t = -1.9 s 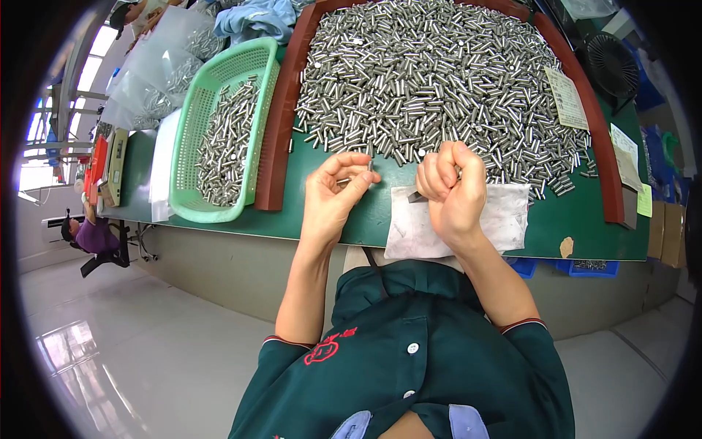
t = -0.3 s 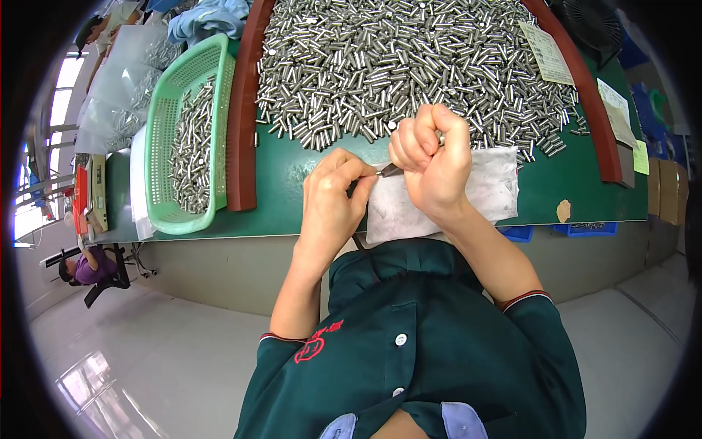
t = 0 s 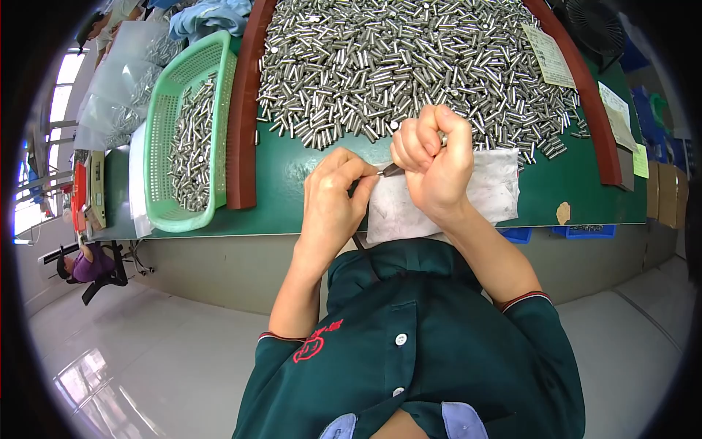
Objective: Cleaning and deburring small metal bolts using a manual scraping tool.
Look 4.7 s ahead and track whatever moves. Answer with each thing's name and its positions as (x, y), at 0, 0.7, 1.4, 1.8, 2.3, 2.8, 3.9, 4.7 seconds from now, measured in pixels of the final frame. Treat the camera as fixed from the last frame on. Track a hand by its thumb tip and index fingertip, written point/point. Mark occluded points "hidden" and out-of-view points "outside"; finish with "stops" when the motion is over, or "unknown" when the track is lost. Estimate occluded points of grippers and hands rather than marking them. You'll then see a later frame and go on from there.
small metal bolt: hidden hidden (369, 133) (375, 144) (378, 174) (378, 173) (348, 172) hidden
left hand: (369, 180)/(365, 177) (363, 176)/(360, 173) (354, 143)/(357, 131) (364, 152)/(362, 144) (366, 179)/(361, 180) (367, 179)/(362, 180) (339, 179)/(341, 172) (305, 150)/(308, 137)

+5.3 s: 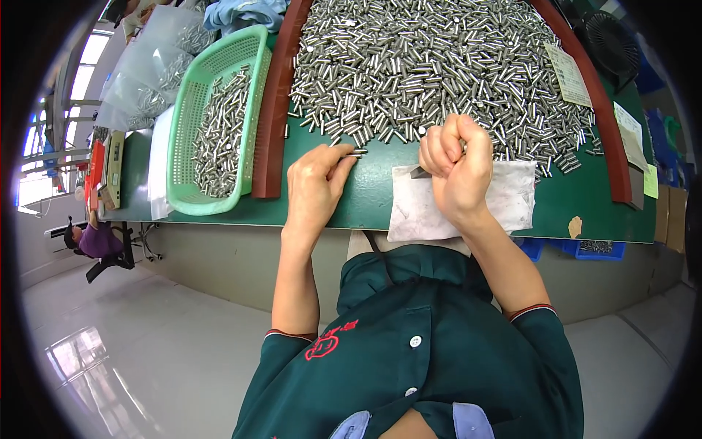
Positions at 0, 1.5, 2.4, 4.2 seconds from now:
small metal bolt: (359, 151) (386, 173) (402, 176) hidden
left hand: (348, 162)/(343, 154) (379, 176)/(381, 174) (393, 181)/(390, 177) (355, 156)/(335, 161)

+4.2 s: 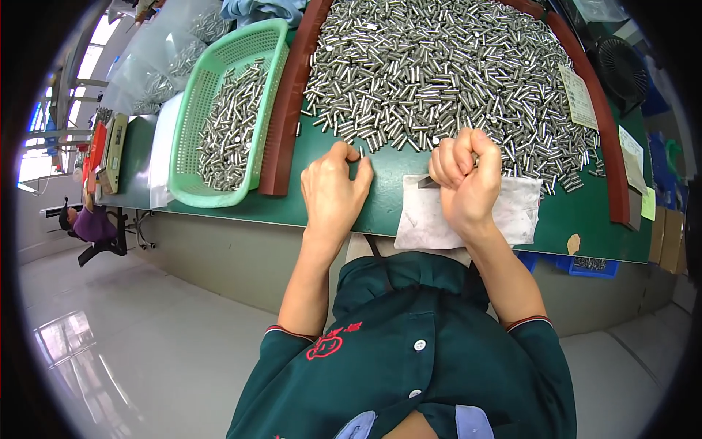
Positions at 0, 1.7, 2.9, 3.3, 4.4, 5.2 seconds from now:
metal scraping tool: hidden (432, 181) (433, 182) (432, 182) (448, 184) (447, 181)
small metal bolt: hidden hidden (353, 145) (359, 164) (361, 170) (361, 173)
left hand: (367, 161)/(347, 164) (347, 157)/(355, 154) (345, 151)/(338, 149) (345, 170)/(349, 174) (359, 176)/(358, 166) (357, 178)/(356, 172)

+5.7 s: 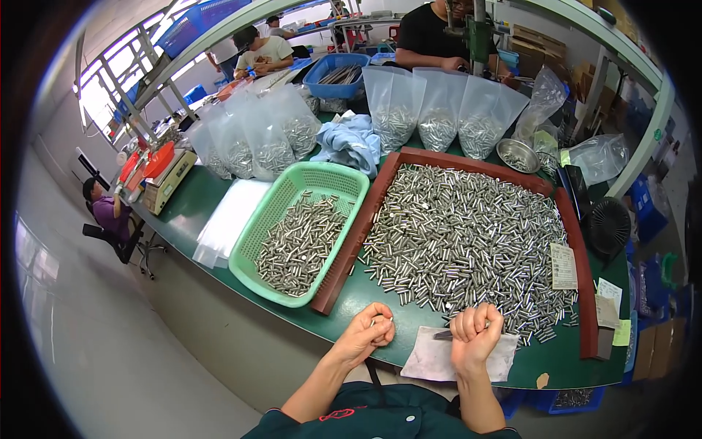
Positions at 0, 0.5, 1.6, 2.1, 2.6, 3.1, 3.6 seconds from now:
small metal bolt: (391, 319) (397, 330) (425, 336) (393, 308) hidden hidden hidden
handful of metal bolts: hidden (377, 333) hidden hidden (374, 314) (374, 310) (374, 306)
left hand: (385, 322)/(388, 317) (392, 333)/(395, 332) (418, 341)/(418, 336) (388, 306)/(394, 312) (372, 292)/(379, 306) (395, 304)/(385, 300) (391, 306)/(388, 305)

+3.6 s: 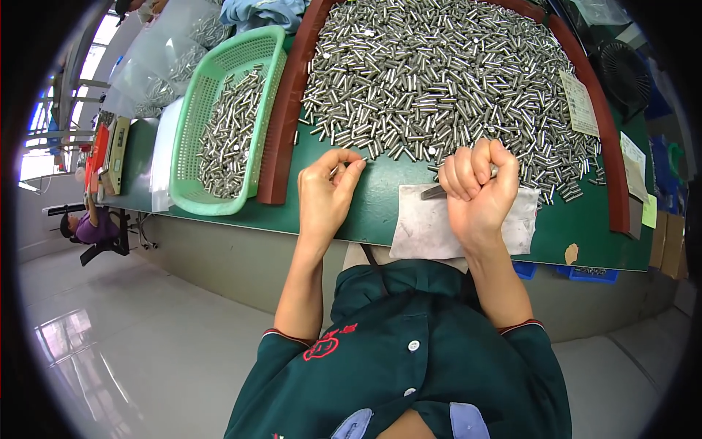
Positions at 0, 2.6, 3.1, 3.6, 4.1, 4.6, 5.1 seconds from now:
left hand: (356, 165)/(352, 165) (362, 159)/(354, 160) (364, 162)/(360, 162) (361, 160)/(360, 161) (346, 154)/(356, 151) (344, 153)/(358, 146) (364, 145)/(361, 161)

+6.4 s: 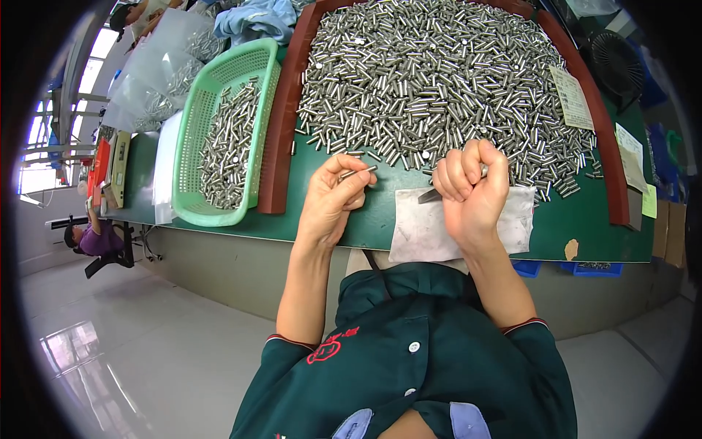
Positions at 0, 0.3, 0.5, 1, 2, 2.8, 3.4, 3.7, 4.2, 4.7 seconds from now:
metal scraping tool: hidden hidden (437, 194) (433, 196) (429, 199) (425, 202) (427, 199) (426, 200) (424, 200) hidden
small metal bolt: (371, 169) (372, 173) (375, 173) (406, 202) (406, 203) (388, 192) hidden hidden hidden hidden
handful of metal bolts: (346, 176) (348, 176) (350, 177) hidden hidden (365, 197) hidden hidden hidden hidden
left hand: (364, 173)/(359, 170) (368, 180)/(361, 173) (371, 178)/(365, 171) (394, 210)/(392, 207) (395, 209)/(394, 205) (382, 197)/(384, 194) (232, 173)/(248, 163) (214, 149)/(197, 135) (358, 174)/(350, 172) (345, 182)/(344, 178)

